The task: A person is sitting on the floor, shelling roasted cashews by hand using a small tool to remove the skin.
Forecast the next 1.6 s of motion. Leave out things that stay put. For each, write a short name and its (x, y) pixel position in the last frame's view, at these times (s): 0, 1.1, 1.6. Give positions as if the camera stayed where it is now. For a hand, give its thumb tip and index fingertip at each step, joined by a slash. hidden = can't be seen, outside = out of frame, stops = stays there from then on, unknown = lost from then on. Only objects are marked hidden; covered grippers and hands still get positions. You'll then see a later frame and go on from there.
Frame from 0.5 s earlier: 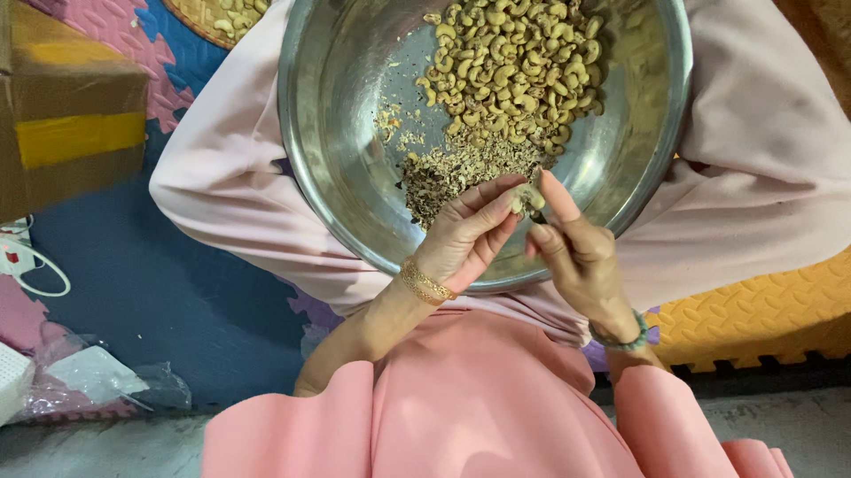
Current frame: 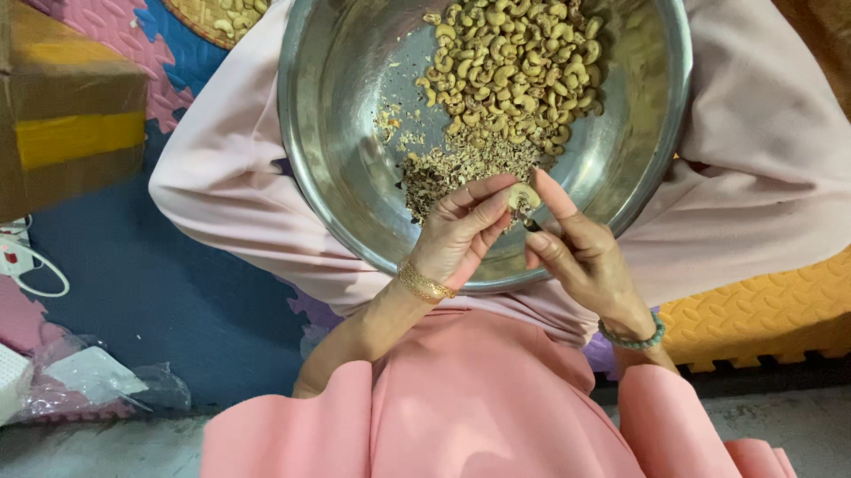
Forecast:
small dark peeling knife: (535, 226) (551, 255) (571, 253)
right hand: (532, 234)/(535, 174) (547, 221)/(545, 164) (572, 210)/(556, 159)

